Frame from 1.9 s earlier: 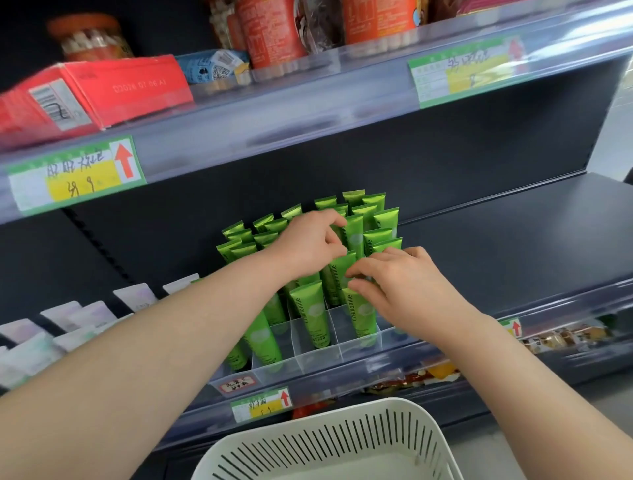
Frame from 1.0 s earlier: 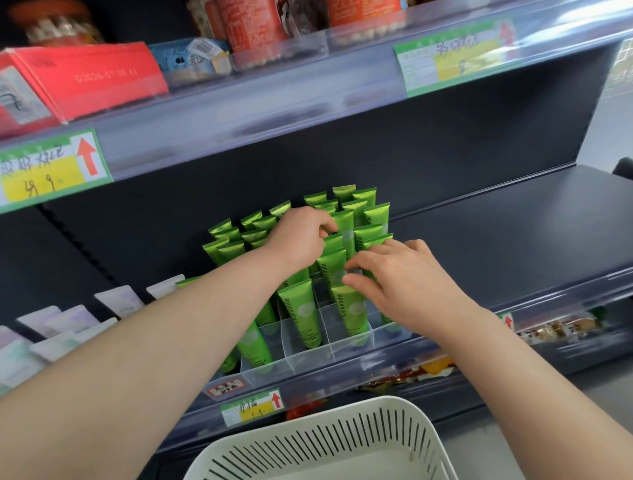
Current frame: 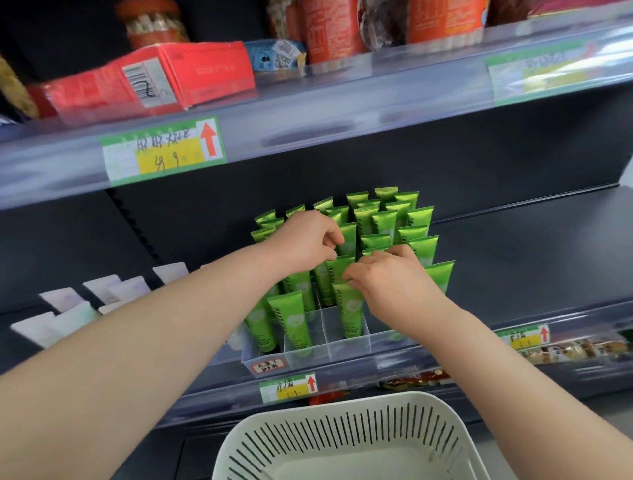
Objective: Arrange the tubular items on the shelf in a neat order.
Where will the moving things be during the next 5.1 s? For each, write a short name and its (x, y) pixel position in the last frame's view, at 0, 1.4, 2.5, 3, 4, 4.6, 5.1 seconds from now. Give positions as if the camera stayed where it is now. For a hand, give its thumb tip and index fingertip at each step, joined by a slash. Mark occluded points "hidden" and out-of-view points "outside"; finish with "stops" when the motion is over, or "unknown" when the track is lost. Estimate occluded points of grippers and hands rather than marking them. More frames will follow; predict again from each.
green cleanser tube: (292, 322) (292, 322) (292, 322) (308, 318) (296, 322) (305, 320) (304, 323)
green cleanser tube: (350, 310) (353, 325) (353, 325) (353, 325) (353, 325) hidden hidden
left hand: (334, 254)/(341, 241) (322, 235)/(335, 231) (301, 244)/(313, 230) (290, 256)/(300, 243) (289, 249)/(294, 234) (295, 247)/(316, 229) (292, 251)/(314, 235)
right hand: (362, 282)/(342, 275) (363, 269)/(359, 268) (309, 282)/(304, 271) (316, 287)/(297, 286) (312, 271)/(308, 270) (311, 293)/(301, 283) (305, 301)/(300, 290)

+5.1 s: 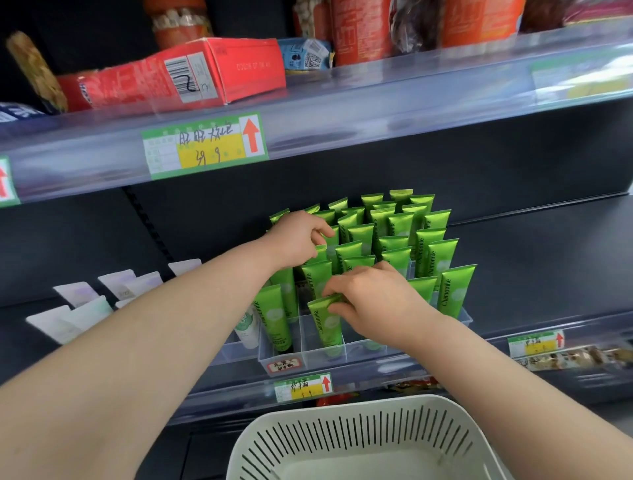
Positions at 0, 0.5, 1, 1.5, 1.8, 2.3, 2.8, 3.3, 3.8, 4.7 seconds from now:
green cleanser tube: (327, 323) (325, 322) (321, 337) stops
left hand: (309, 251)/(331, 235) (301, 244)/(321, 227) (259, 248)/(278, 230) (257, 251)/(275, 236) (274, 259)/(289, 248) (277, 258)/(285, 248) (257, 256)/(277, 242) (273, 248)/(292, 235) (271, 249)/(286, 232) (285, 318)/(295, 273)
right hand: (326, 301)/(320, 290) (316, 302)/(315, 282) (271, 296)/(265, 282) (282, 293)/(277, 296) (299, 275)/(296, 276) (267, 318)/(278, 299) (270, 315)/(274, 291) (292, 306)/(301, 286) (293, 305)/(302, 280) (358, 380)/(363, 335)

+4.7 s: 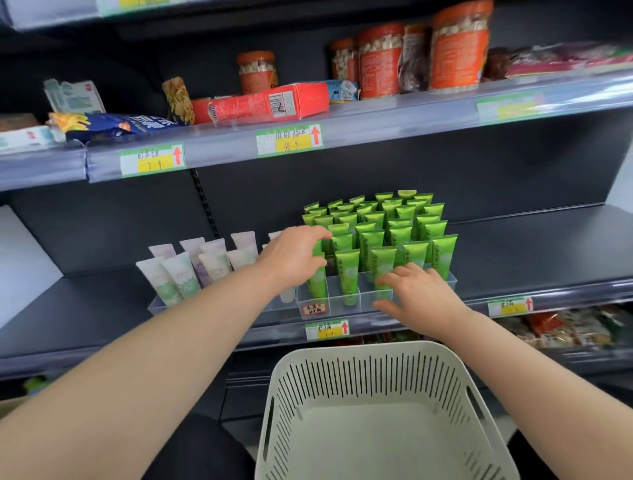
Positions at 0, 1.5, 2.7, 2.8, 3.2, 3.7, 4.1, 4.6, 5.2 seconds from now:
clear divided tray of green tubes: (376, 287) (378, 289) (395, 287) (400, 287) (421, 283) (457, 277) (476, 275) (494, 271) (517, 268)
green cleanser tube: (316, 280) (316, 280) (333, 272) (337, 271) (360, 267) (397, 261) (417, 257) (439, 253) (462, 249)
green cleanser tube: (348, 273) (348, 273) (368, 271) (374, 270) (397, 266) (434, 260) (455, 257) (475, 252) (499, 248)
green cleanser tube: (383, 267) (383, 267) (403, 268) (408, 268) (431, 264) (471, 258) (492, 254) (514, 251) (538, 248)
left hand: (323, 256)/(330, 229) (333, 329)/(317, 291) (349, 326)/(339, 297) (355, 324)/(345, 298) (385, 322)/(368, 292) (425, 316)/(405, 285) (449, 311)/(425, 285) (463, 311)/(447, 279) (481, 304)/(471, 278)
right hand: (371, 300)/(374, 277) (402, 315)/(415, 285) (420, 310)/(434, 284) (425, 310)/(440, 283) (447, 304)/(462, 279) (483, 294)/(500, 273) (503, 289)/(521, 272) (526, 286)/(545, 271) (549, 280)/(569, 265)

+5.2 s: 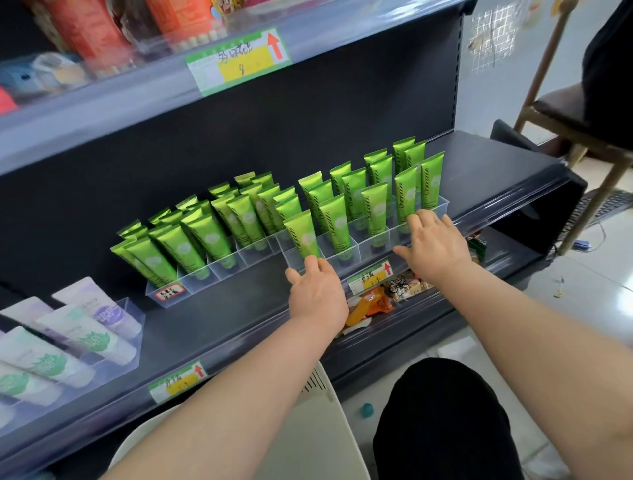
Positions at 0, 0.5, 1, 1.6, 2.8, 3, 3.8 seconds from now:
clear divided tray of green tubes: (370, 234) (375, 229) (383, 226) (390, 226) stops
clear divided tray of green tubes: (224, 259) (224, 259) (224, 259) (224, 259) (225, 261) (224, 260) (212, 267)
green cleanser tube: (303, 236) (312, 230) (317, 228) (309, 233) stops
green cleanser tube: (336, 225) (344, 219) (350, 216) (356, 212) stops
green cleanser tube: (376, 211) (382, 206) (389, 202) stops
left hand: (332, 294)/(320, 265) (332, 290)/(328, 261) (332, 288)/(335, 257) (232, 305)/(223, 272) (205, 297)/(187, 265) (202, 297)/(187, 265) (193, 306)/(178, 274)
right hand: (394, 242)/(411, 218) (400, 236)/(419, 214) (396, 239)/(420, 217) (273, 267)/(292, 250) (224, 276)/(238, 245) (223, 276)/(237, 245) (209, 284)/(226, 255)

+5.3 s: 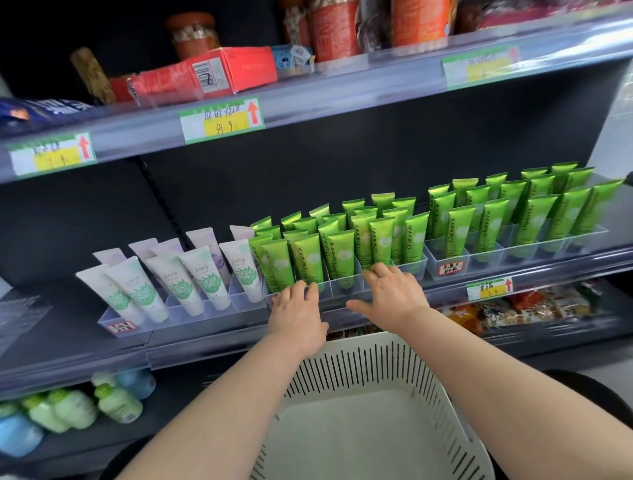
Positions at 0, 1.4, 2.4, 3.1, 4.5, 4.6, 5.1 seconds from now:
green cleanser tube: hidden hidden (388, 209) (389, 211) (373, 218) (372, 218) (365, 217)
left hand: (328, 316)/(313, 276) (392, 200)/(394, 191) (392, 189)/(394, 188) (381, 193)/(391, 191) (365, 213)/(374, 204) (364, 214)/(374, 204) (372, 209)/(383, 182)
right hand: (345, 298)/(364, 269) (429, 222)/(424, 199) (431, 192)/(423, 191) (415, 198)/(404, 199) (398, 217)/(378, 218) (399, 217)/(379, 219) (397, 215)/(391, 206)

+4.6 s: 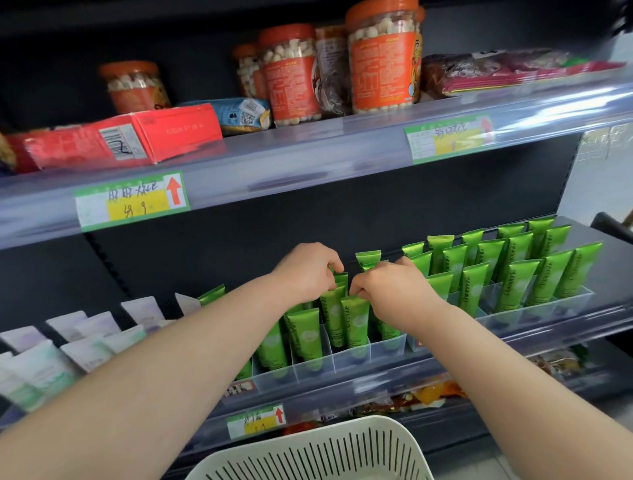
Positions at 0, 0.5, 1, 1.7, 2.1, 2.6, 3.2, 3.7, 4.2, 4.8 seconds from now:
green cleanser tube: (340, 283) (332, 282) (324, 281) (333, 271) (332, 271) (329, 274) (329, 274) (329, 274) hidden hidden
left hand: (331, 282)/(341, 269) (339, 276)/(351, 243) (320, 265)/(322, 251) (316, 259)/(331, 245) (310, 262)/(333, 254) (296, 272)/(306, 260) (295, 302)/(299, 291) (306, 288)/(317, 287) (279, 266)/(285, 260) (281, 269)/(293, 267)
right hand: (369, 286)/(347, 287) (366, 287)/(359, 273) (354, 256)/(342, 254) (350, 265)/(336, 267) (352, 268)/(335, 266) (326, 281)/(311, 276) (313, 303)/(306, 307) (333, 284)/(322, 278) (313, 265)/(302, 262) (304, 273)/(295, 276)

